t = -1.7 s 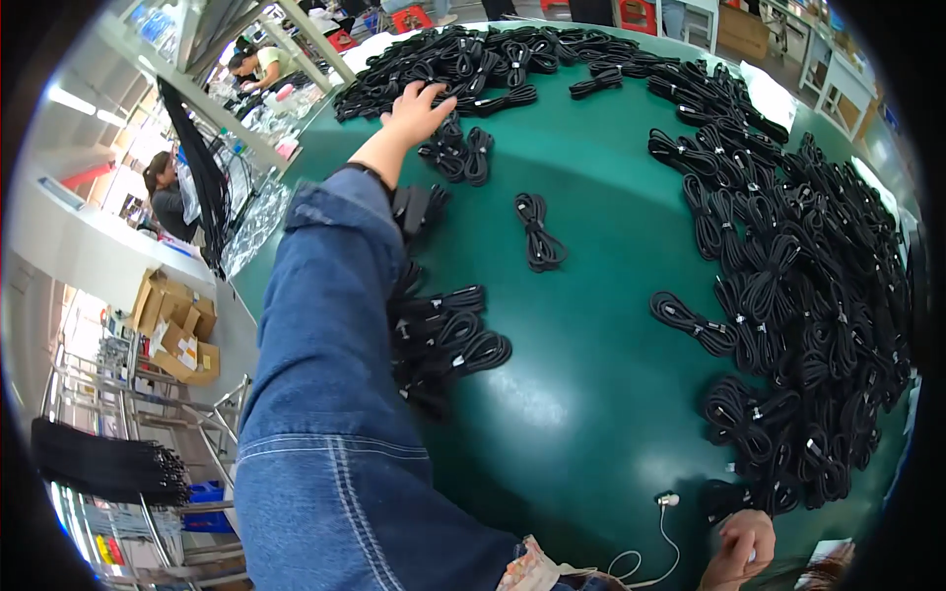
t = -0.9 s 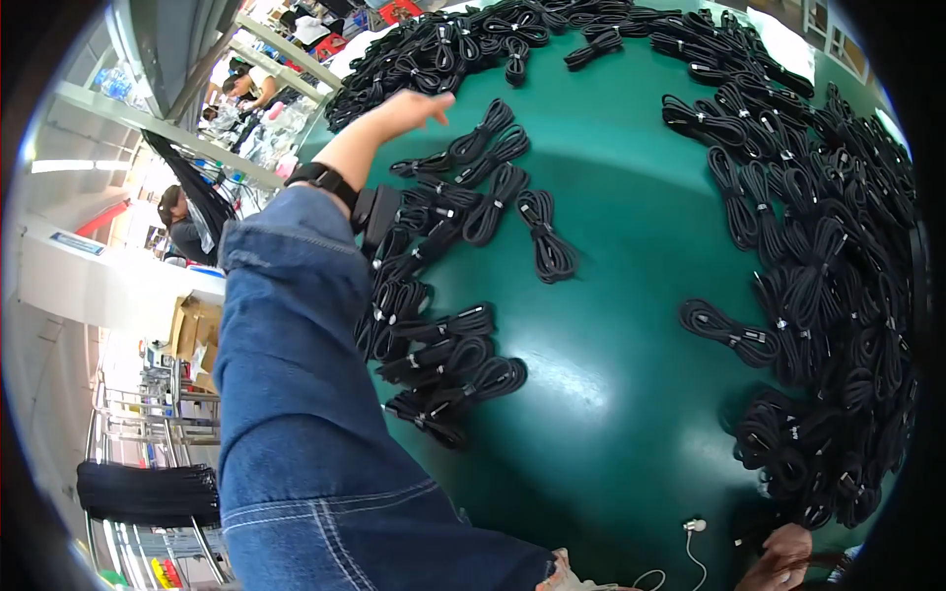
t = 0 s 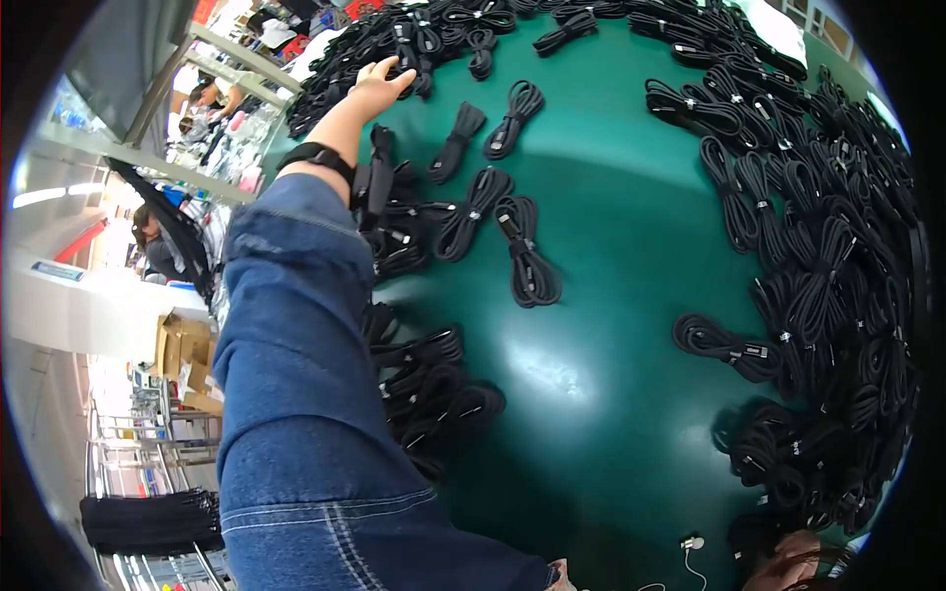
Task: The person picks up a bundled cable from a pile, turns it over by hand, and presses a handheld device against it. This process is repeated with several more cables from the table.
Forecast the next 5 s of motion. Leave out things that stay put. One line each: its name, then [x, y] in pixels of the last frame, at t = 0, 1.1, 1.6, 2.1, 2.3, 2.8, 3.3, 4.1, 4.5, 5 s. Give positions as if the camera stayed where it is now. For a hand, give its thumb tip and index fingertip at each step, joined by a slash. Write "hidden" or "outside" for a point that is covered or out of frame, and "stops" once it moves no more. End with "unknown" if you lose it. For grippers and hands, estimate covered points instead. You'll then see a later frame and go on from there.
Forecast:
bundled black braided cable: hidden outside outside outside outside outside [679, 586] outside [782, 536] hidden
left hand: [424, 92]/[413, 73] [583, 586]/[625, 587] outside outside/[681, 588] outside/[680, 579] [656, 579]/outside outside/[689, 566] outside/[689, 573] outside/[686, 558] [506, 447]/[506, 422]
right hand: [801, 566]/[786, 560] outside/[728, 590] outside outside outside outside/[722, 589] outside/[719, 575] outside/[718, 581] outside/[785, 551] [768, 588]/[773, 567]

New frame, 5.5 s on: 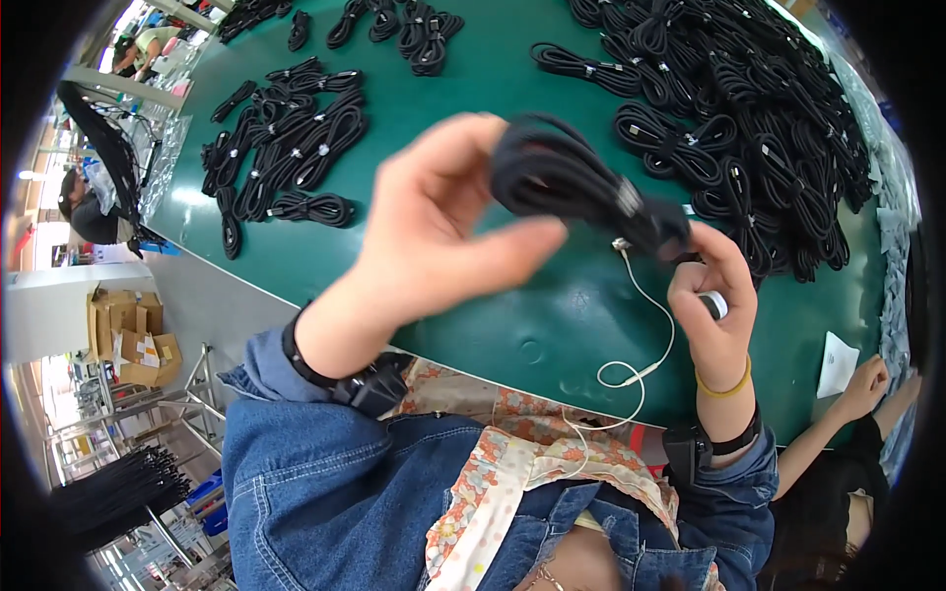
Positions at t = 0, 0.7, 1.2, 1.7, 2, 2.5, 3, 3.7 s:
bundled black braided cable: [588, 189] [636, 202] [636, 200] [638, 212] [642, 212] [647, 229] [659, 230] [633, 233]
small gray handheld device: [708, 306] [723, 312] [724, 304] [724, 307] [730, 308] [734, 301] [722, 305] [700, 315]
left hand: [545, 230]/[544, 152] [589, 233]/[603, 182] [587, 224]/[598, 172] [597, 268]/[602, 176] [602, 262]/[607, 171] [606, 274]/[612, 220] [610, 270]/[598, 218] [578, 239]/[585, 144]
right hand: [677, 295]/[686, 235] [679, 317]/[706, 239] [685, 294]/[709, 221] [682, 293]/[718, 225] [687, 290]/[724, 226] [691, 292]/[715, 227] [672, 300]/[695, 229] [695, 272]/[665, 247]

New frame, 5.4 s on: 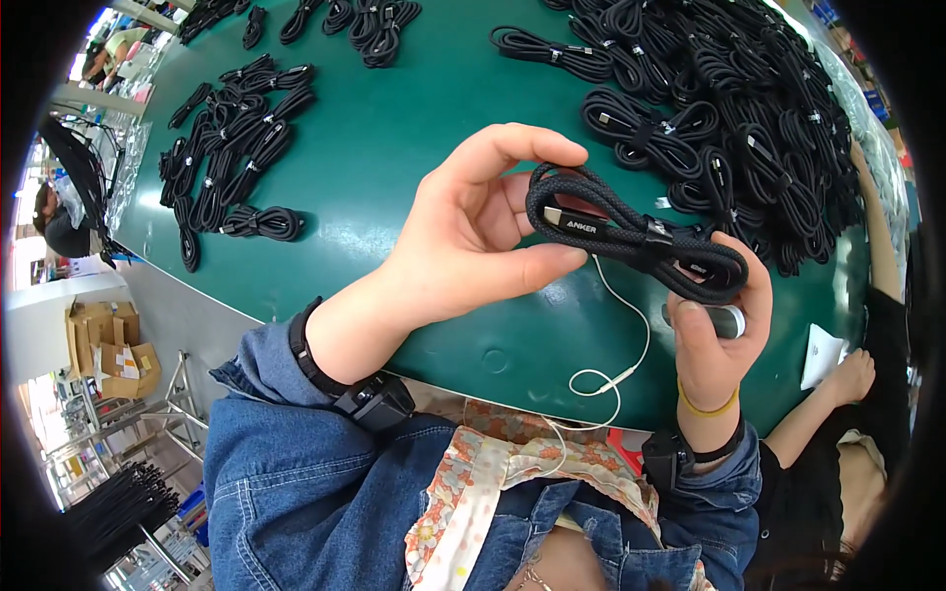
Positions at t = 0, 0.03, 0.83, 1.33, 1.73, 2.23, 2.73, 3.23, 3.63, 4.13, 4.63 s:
bundled black braided cable: [636, 236] [635, 235] [639, 232] [622, 254] [615, 253] [603, 274] hidden hidden hidden hidden hidden
bundled black braided cable: [263, 223] [263, 223] [263, 223] [263, 223] [263, 223] [263, 223] [263, 223] [275, 182] [593, 224] [587, 234] [601, 235]
small gray handheld device: [717, 321] [716, 319] [717, 323] [722, 315] [715, 313] [693, 309] [726, 297] [634, 332] [719, 311] [697, 328] [696, 323]
left hand: [569, 264]/[577, 148] [569, 265]/[578, 147] [572, 243]/[578, 147] [568, 212]/[573, 227] [561, 183]/[565, 238] [517, 133]/[530, 191] [357, 197]/[365, 159] [298, 212]/[285, 164] [551, 274]/[557, 167] [556, 215]/[569, 171] [548, 185]/[576, 226]
right hand: [677, 307]/[712, 229] [683, 305]/[714, 229] [673, 308]/[733, 226] [686, 313]/[694, 258] [684, 309]/[678, 273] [681, 285]/[651, 254] [774, 255]/[769, 221] [601, 320]/[607, 318] [684, 286]/[678, 255] [652, 321]/[701, 238] [657, 311]/[692, 242]

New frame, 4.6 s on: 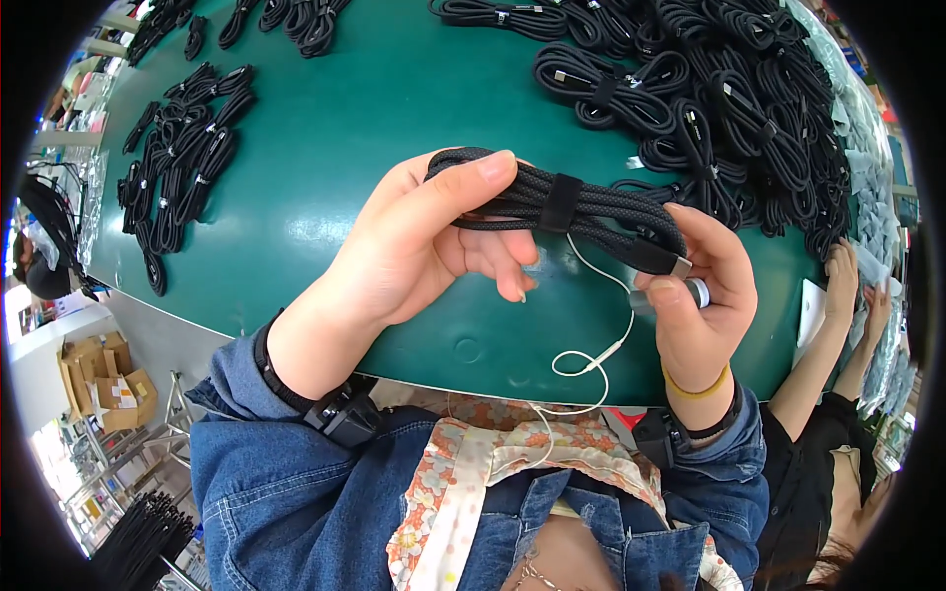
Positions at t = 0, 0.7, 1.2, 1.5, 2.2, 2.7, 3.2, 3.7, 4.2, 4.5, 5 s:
bundled black braided cable: [559, 207] [587, 217] [573, 200] [517, 327] hidden hidden hidden hidden hidden hidden hidden
bundled black braided cable: [228, 112] [228, 112] [228, 112] [228, 112] [231, 88] [531, 182] [555, 218] [558, 217] [555, 234] [542, 240] [725, 45]
bundled black braided cable: [207, 171] [207, 171] [207, 171] [207, 171] [207, 171] [207, 171] [207, 171] [207, 171] [207, 171] [207, 171] [179, 223]
small gray handheld device: [680, 295] [651, 302] [651, 297] [628, 305] [586, 306] [639, 300] [691, 297] [674, 303] [671, 308] [665, 289] [690, 282]
left hand: [490, 156]/[530, 198] [528, 214]/[555, 174] [534, 233]/[546, 184] [368, 142]/[381, 92] [253, 94]/[230, 74] [471, 205]/[477, 108] [519, 263]/[519, 136] [521, 263]/[522, 144] [522, 231]/[527, 148] [484, 144]/[527, 162] [262, 140]/[224, 133]
right hand: [634, 285]/[668, 205] [702, 245]/[661, 213] [686, 227]/[644, 224] [603, 296]/[585, 255] [546, 315]/[537, 278] [644, 256]/[613, 206] [661, 297]/[665, 198] [616, 317]/[687, 186] [611, 303]/[656, 207] [614, 295]/[620, 235] [734, 217]/[658, 168]

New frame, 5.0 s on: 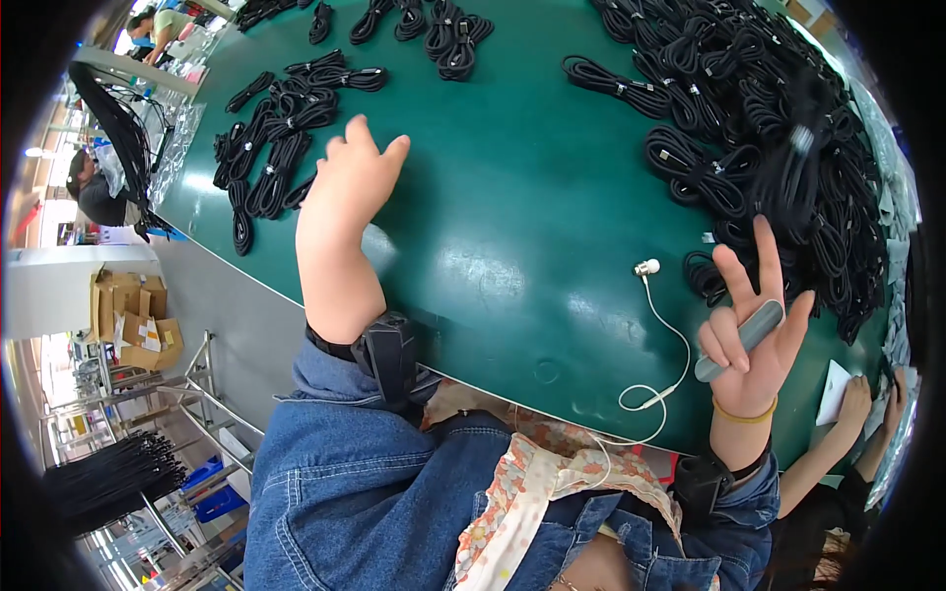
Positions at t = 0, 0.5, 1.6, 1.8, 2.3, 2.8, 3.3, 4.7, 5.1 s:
bundled black braided cable: [306, 189] [511, 133] [622, 283] [632, 280] [628, 282] [816, 138] hidden hidden hidden
bundled black braided cable: [464, 47] [464, 47] [464, 47] [464, 47] [464, 47] [464, 47] [464, 47] [695, 279] [687, 279]
bundled black braided cable: [409, 10] [409, 10] [409, 10] [409, 10] [409, 10] [409, 10] [405, 2] [428, 116] [428, 116]
bundled black braided cable: [372, 13] [372, 13] [372, 13] [372, 13] [372, 13] [372, 13] [376, 5] [413, 78] [413, 78]
small gray handheld device: [741, 340] [711, 342] [716, 351] [719, 347] [711, 338] [755, 328] [692, 382] [751, 362] [745, 363]
left hand: [397, 139]/[357, 122] [488, 175]/[490, 132] [604, 268]/[591, 264] [610, 215]/[593, 275] [602, 207]/[590, 280] [516, 115]/[535, 153] outside [634, 302]/[665, 194] [638, 305]/[658, 195]
right hand: [781, 291]/[731, 245] [764, 292]/[711, 237] [665, 353]/[694, 283] [669, 352]/[687, 293] [676, 335]/[676, 300] [781, 281]/[751, 257] [655, 377]/[667, 379] [707, 350]/[761, 283] [703, 357]/[757, 285]

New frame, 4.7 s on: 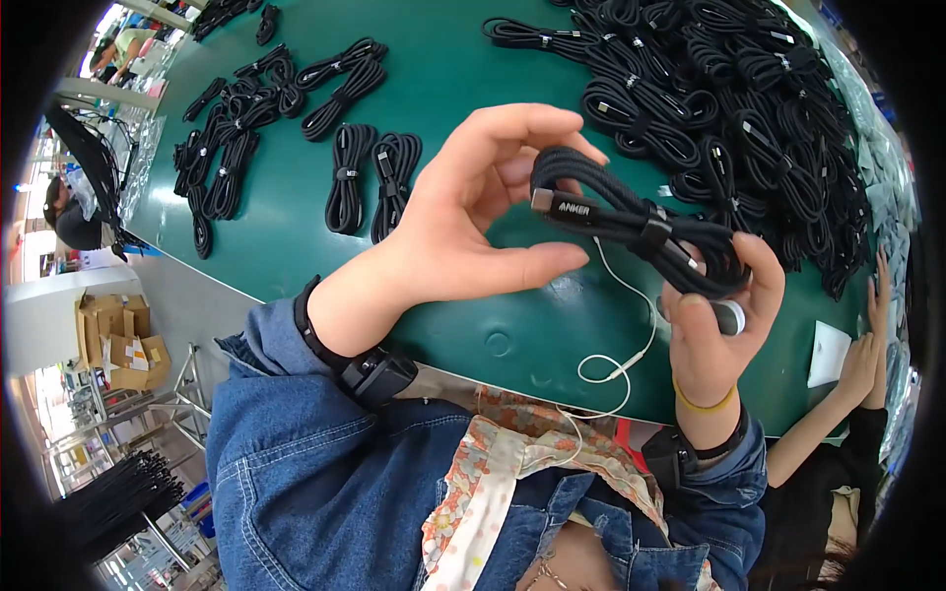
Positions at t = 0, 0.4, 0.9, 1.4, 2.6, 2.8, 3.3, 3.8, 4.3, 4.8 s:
bundled black braided cable: [639, 225] [626, 224] [602, 242] [720, 125] hidden hidden hidden hidden hidden hidden
bundled black braided cable: [393, 185] [393, 185] [393, 185] [393, 195] [583, 213] [587, 214] [579, 254] [539, 311] hidden hidden
bundled black braided cable: [349, 177] [349, 177] [349, 177] [349, 177] [349, 177] [349, 177] [349, 177] [346, 183] [465, 140] [577, 222]
small gray handheld device: [721, 318] [713, 319] [701, 308] [702, 300] [690, 311] [698, 307] [678, 305] [646, 311] [679, 296] [700, 317]
left hand: [568, 256]/[582, 129] [570, 257]/[578, 133] [561, 173]/[552, 232] [419, 154]/[388, 131] [540, 234]/[538, 156] [540, 225]/[551, 163] [548, 181]/[568, 213] [393, 121]/[347, 97] [477, 186]/[476, 113] [553, 270]/[535, 153]
right hand: [668, 307]/[725, 228] [663, 314]/[719, 231] [668, 292]/[666, 239] [746, 246]/[726, 189] [638, 318]/[673, 206] [665, 295]/[676, 210] [685, 263]/[647, 261] [618, 310]/[607, 302] [670, 273]/[656, 211] [642, 331]/[668, 234]

